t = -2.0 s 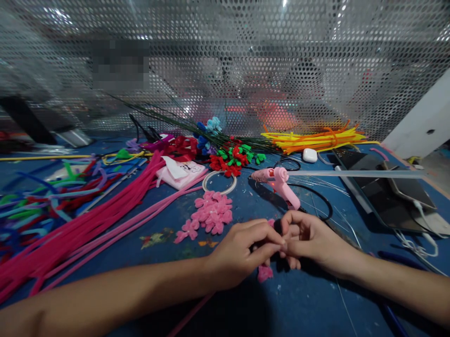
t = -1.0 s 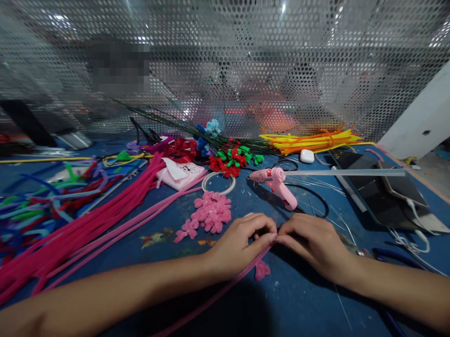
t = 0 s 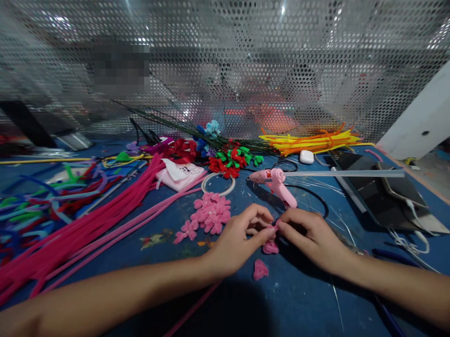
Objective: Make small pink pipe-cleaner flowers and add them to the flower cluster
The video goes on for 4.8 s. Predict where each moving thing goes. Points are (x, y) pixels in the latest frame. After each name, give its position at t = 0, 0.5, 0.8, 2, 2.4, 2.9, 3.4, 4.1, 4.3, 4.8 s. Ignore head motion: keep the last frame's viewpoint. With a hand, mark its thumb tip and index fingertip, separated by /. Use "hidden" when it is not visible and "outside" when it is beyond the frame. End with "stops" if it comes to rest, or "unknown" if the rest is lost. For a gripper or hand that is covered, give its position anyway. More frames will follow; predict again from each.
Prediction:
long pink pipe cleaner: (210, 291) (204, 294) (197, 300) (202, 297) (204, 295) (206, 292) (211, 284) (204, 294) (203, 294) (224, 275)
left hand: (276, 230)/(272, 223) (273, 228)/(271, 225) (277, 236)/(276, 228) (272, 246)/(261, 257) (274, 242)/(262, 256) (274, 235)/(264, 252) (273, 230)/(261, 244) (272, 234)/(267, 246) (272, 234)/(266, 247) (274, 225)/(273, 239)
right hand: (278, 225)/(280, 236) (279, 231)/(277, 238) (281, 232)/(280, 239) (281, 247)/(281, 252) (279, 243)/(282, 248) (280, 236)/(280, 242) (276, 230)/(281, 236) (276, 226)/(279, 234) (274, 231)/(281, 241) (278, 230)/(284, 242)

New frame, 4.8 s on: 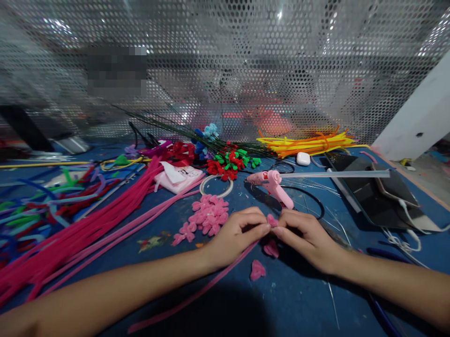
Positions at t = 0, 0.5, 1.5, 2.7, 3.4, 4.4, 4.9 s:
long pink pipe cleaner: (221, 275) (229, 283) (273, 223) (272, 221) (272, 258) (295, 225) (299, 230)
tiny pink pipe-cleaner flower: hidden hidden (254, 199) (257, 203) (262, 218) (284, 275) (284, 281)
left hand: (271, 225)/(270, 239) (268, 217)/(269, 212) (259, 205)/(256, 205) (261, 209)/(261, 212) (274, 239)/(280, 249) (280, 275)/(291, 291) (281, 273)/(282, 284)
right hand: (275, 231)/(281, 242) (268, 261)/(250, 248) (283, 235)/(293, 253) (281, 233)/(290, 252) (281, 236)/(262, 227) (305, 181)/(300, 185) (295, 192)/(292, 182)

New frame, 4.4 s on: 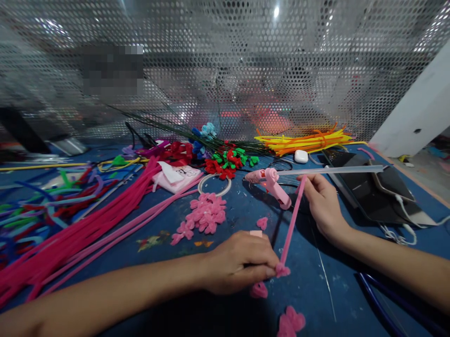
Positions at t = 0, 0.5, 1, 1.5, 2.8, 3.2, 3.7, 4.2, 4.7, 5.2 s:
long pink pipe cleaner: (292, 222) (297, 227) (274, 196) (307, 183) (313, 192) (297, 202) (279, 232) (293, 222) (292, 224) (295, 231)
pink hot glue gun: (270, 182) (270, 182) (253, 198) (253, 199) (253, 199) (253, 199) (249, 198) (269, 174) stops
blue-handled scissors: (366, 271) (366, 271) (366, 271) (366, 271) (366, 271) (366, 271) (366, 271) (366, 271) (354, 256) (361, 254)
tiny pink pipe-cleaner flower: (282, 271) (281, 276) (272, 228) (280, 217) (269, 230) (268, 233) (266, 235) (267, 229) (262, 222) (254, 224)
left hand: (277, 271)/(288, 286) (278, 268)/(280, 280) (267, 228)/(272, 236) (266, 222)/(270, 226) (271, 237)/(275, 242) (271, 235)/(274, 244) (270, 237)/(272, 250) (269, 228)/(271, 245) (265, 219)/(269, 219) (259, 215)/(260, 221)
right hand: (302, 178)/(297, 182) (293, 189)/(290, 180) (279, 232)/(271, 225) (285, 221)/(282, 222) (276, 234)/(277, 239) (279, 226)/(276, 226) (265, 205)/(263, 199) (274, 186)/(278, 189) (389, 284)/(365, 254) (358, 265)/(371, 259)

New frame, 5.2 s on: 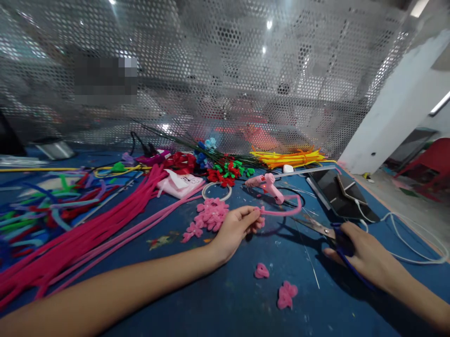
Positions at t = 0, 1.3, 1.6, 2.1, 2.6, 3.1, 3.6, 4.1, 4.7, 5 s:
long pink pipe cleaner: (292, 213) (292, 214) (296, 215) (300, 199) stops
blue-handled scissors: (332, 235) (292, 228) (293, 226) (296, 228) (305, 214) (302, 211) (303, 217) (290, 216) (307, 213) (307, 213)
pink pipe-cleaner flower: (287, 295) (287, 295) (287, 295) (287, 295) (287, 295) (287, 295) (287, 295) (287, 288) (263, 225) (266, 227)
small pink pipe-cleaner flower: (262, 271) (262, 271) (262, 271) (262, 271) (262, 271) (262, 271) (260, 268) (258, 266) stops
tiny pink pipe-cleaner flower: (259, 217) (260, 219) (261, 218) (265, 222) (264, 220) (259, 250) stops
left hand: (263, 211)/(262, 217) (265, 225)/(262, 222) (266, 223)/(261, 222) (268, 220)/(265, 225) (266, 219)/(268, 219) (257, 212)/(267, 219) (283, 273)/(285, 244) (281, 312)/(295, 312) (254, 207)/(260, 210) (251, 204)/(261, 207)
right hand: (332, 249)/(340, 244) (285, 246)/(292, 222) (286, 245)/(290, 215) (287, 238)/(303, 239) (296, 227)/(310, 222) (303, 224)/(309, 210) (310, 224)/(309, 208) (294, 229)/(290, 220) (288, 237)/(279, 233) (287, 239)/(280, 234)

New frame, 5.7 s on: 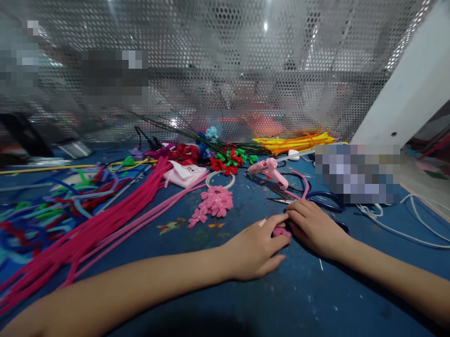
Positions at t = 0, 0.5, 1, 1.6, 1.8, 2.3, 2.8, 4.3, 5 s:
long pink pipe cleaner: (305, 184) (305, 184) (299, 184) (272, 219) (276, 215) (284, 205) (291, 205) (278, 212) (270, 207)
smartphone with white charging cable: (361, 171) (361, 171) (361, 171) hidden hidden hidden (357, 162) (310, 174) (310, 174)
left hand: (283, 260)/(291, 245) (287, 267)/(301, 252) (285, 256)/(298, 241) (271, 215)/(274, 217) (272, 211)/(271, 211) (265, 204)/(264, 204) (269, 206)/(267, 206) (273, 213)/(270, 214) (268, 207)/(265, 206)
right hand: (291, 223)/(284, 221) (301, 205)/(291, 200) (308, 194)/(302, 195) (266, 224)/(272, 216) (267, 210)/(270, 211) (297, 188)/(296, 176) (347, 169)/(365, 154) (281, 225)/(279, 213) (268, 211)/(269, 214)

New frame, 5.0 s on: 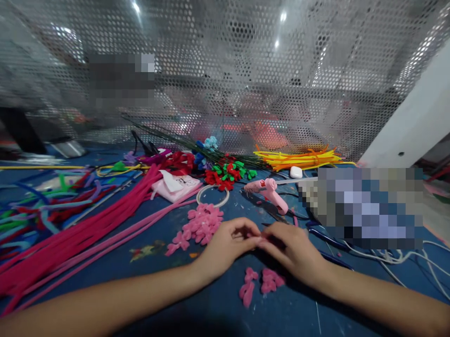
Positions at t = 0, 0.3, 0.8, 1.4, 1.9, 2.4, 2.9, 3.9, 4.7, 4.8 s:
long pink pipe cleaner: (266, 242) (266, 235) (289, 229) (282, 231) (280, 235) (268, 221) (267, 235) (275, 234) (277, 239) (261, 239)
left hand: (263, 240)/(260, 238) (265, 241)/(261, 235) (271, 296)/(265, 247) (273, 295)/(267, 244) (270, 325)/(275, 232) (270, 263)/(264, 243) (263, 243)/(257, 221) (271, 298)/(266, 231) (272, 298)/(276, 231) (271, 272)/(266, 216)
right hand: (262, 246)/(264, 248) (268, 239)/(266, 242) (265, 282)/(253, 275) (260, 289)/(256, 290) (254, 293)/(258, 299) (266, 253)/(266, 249) (272, 244)/(268, 244) (265, 286)/(257, 283) (259, 290)/(254, 288) (265, 265)/(257, 263)

